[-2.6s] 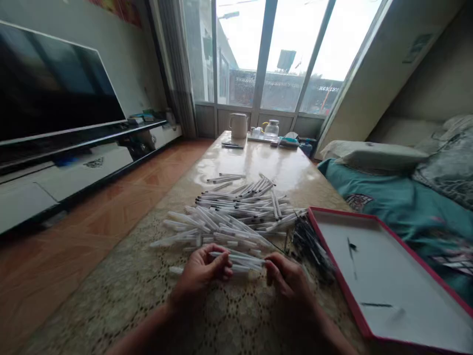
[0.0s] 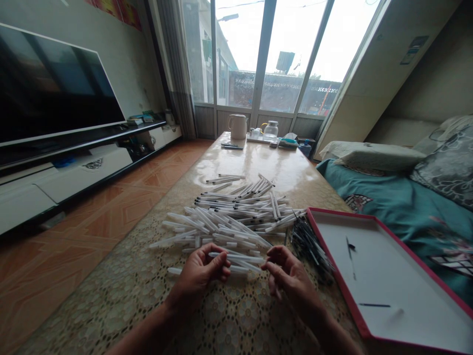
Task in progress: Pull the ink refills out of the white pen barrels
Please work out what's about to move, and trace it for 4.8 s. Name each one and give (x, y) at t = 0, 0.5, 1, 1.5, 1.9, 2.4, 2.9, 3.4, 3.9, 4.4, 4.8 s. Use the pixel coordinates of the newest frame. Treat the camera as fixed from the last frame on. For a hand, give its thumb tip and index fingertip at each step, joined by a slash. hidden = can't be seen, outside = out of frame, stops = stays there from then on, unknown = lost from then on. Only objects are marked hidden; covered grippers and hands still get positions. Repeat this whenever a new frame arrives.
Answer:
white pen barrel: (236, 257) (217, 243) (217, 247) hidden hidden hidden hidden hidden hidden hidden hidden
white pen barrel: (273, 205) (273, 205) (273, 205) (273, 205) (273, 202) (270, 212) (252, 263) (245, 283) (249, 291) stops
left hand: (231, 254)/(225, 256) (216, 242)/(211, 242) (207, 242)/(206, 239) (216, 253)/(220, 248) (215, 253)/(219, 249) (230, 277)/(228, 283) (237, 283)/(233, 280) (233, 283)/(229, 285) (240, 291)/(227, 306) (243, 290)/(223, 311) (238, 290)/(226, 300)
right hand: (266, 260)/(268, 260) (316, 236)/(316, 241) (312, 239)/(313, 233) (273, 241)/(270, 231) (278, 207)/(280, 205) (276, 224)/(273, 226) (269, 272)/(266, 278) (255, 290)/(259, 300) (255, 297)/(264, 306) (253, 297)/(260, 304) (254, 294)/(265, 309)

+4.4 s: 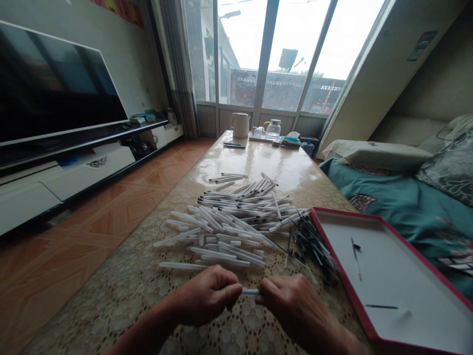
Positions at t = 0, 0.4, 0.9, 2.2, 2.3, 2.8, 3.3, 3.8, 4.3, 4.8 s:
white pen barrel: (252, 291) (252, 289) (275, 256) (240, 262) stops
left hand: (248, 290)/(228, 310) (243, 290)/(231, 299) (228, 254)/(221, 271) (236, 260)/(231, 260) stops
right hand: (258, 297)/(265, 303) (259, 293)/(269, 309) (277, 260)/(282, 273) (269, 265)/(271, 282) (269, 266)/(272, 283) (271, 264)/(271, 282) (268, 267)/(268, 277) (268, 268)/(268, 272) (270, 266)/(269, 281) (267, 268)/(266, 269)

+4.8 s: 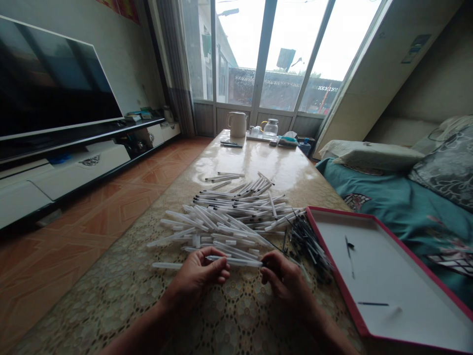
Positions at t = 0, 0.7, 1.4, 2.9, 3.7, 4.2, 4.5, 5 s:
white pen barrel: (235, 260) (222, 247) (229, 245) hidden hidden hidden hidden hidden
thin ink refill: hidden (263, 248) (307, 254) stops
small black pen tip: (264, 264) (251, 289) (251, 289) hidden hidden hidden hidden hidden
white pen barrel: (273, 205) (273, 205) (273, 205) (273, 206) (242, 258) (244, 288) (244, 288) (252, 279)
left hand: (231, 260)/(226, 260) (220, 249)/(214, 248) (217, 250)/(216, 250) (231, 282)/(230, 282) (228, 266)/(230, 244) (240, 289)/(232, 289) (238, 286)/(226, 295) (225, 266)/(205, 289)
right hand: (261, 268)/(261, 269) (280, 252)/(281, 259) (253, 286)/(251, 287) (273, 214)/(271, 211) (267, 263)/(258, 264) (250, 295)/(255, 308) (251, 296)/(258, 302) (261, 279)/(268, 289)

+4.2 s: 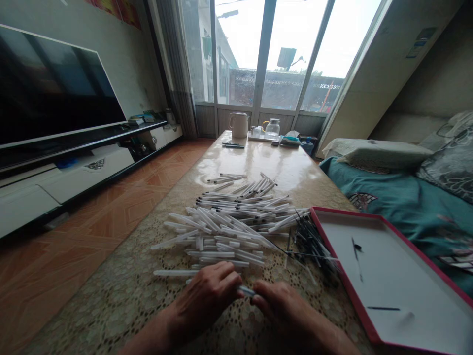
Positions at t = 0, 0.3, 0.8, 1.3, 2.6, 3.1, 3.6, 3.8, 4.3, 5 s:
white pen barrel: (248, 292) (248, 292) (256, 282) (265, 261) (239, 261) stops
left hand: (244, 292)/(236, 292) (242, 289)/(231, 298) (229, 269)/(209, 293) (211, 242)/(211, 230) (233, 260)/(229, 259) stops
right hand: (255, 299)/(260, 311) (256, 299)/(263, 305) (265, 282)/(273, 292) (265, 267)/(263, 272) (266, 270)/(266, 271) (267, 266)/(266, 274) (268, 267)/(268, 277) stops

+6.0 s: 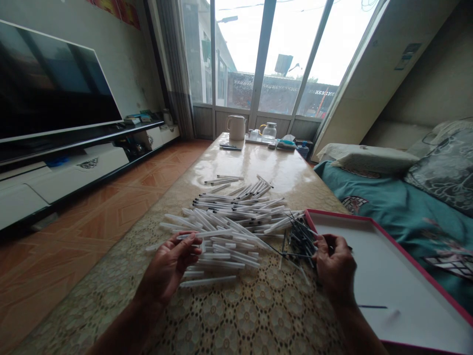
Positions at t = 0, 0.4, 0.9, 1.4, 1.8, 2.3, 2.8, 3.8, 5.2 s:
white pen barrel: (201, 235) (198, 237) (210, 242) hidden hidden hidden hidden hidden hidden
white pen barrel: (277, 226) (277, 226) (277, 226) (277, 226) (275, 228) (280, 237) (317, 283) (281, 257) (258, 267)
left hand: (198, 239)/(194, 234) (197, 236)/(194, 235) (197, 237)/(191, 221) (229, 283)/(235, 286) (229, 288)/(235, 291) (254, 317)/(259, 321) (247, 302)/(250, 310) (242, 286)/(252, 278) (222, 272)/(231, 259)
right hand: (318, 234)/(320, 239) (312, 240)/(313, 233) (292, 249)/(290, 251) (291, 245)/(284, 236) (282, 238)/(274, 237) (292, 239)/(293, 238) (317, 263)/(323, 271) (277, 255)/(274, 262) (263, 266)/(259, 266)

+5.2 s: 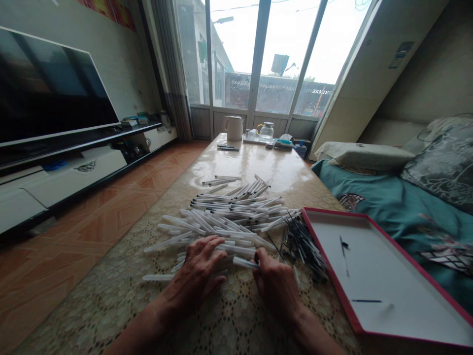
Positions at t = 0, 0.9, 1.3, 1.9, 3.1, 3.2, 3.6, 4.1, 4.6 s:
white pen barrel: (255, 265) (239, 293) (238, 287) (236, 291) (255, 257) (250, 259) (235, 268) (230, 259) (230, 259)
left hand: (219, 271)/(227, 258) (237, 290)/(224, 296) (233, 281)/(221, 302) (232, 287)/(220, 295) (191, 239)/(193, 236) (216, 254)/(216, 251) (236, 267)/(235, 268) (224, 255)/(221, 256) (224, 255)/(221, 257)
right hand: (260, 265)/(256, 264) (238, 294)/(248, 312) (238, 293)/(248, 300) (238, 293)/(247, 308) (256, 262)/(250, 262) (253, 266)/(251, 273) (250, 267)/(247, 277) (256, 262)/(257, 280) (255, 261)/(256, 276)

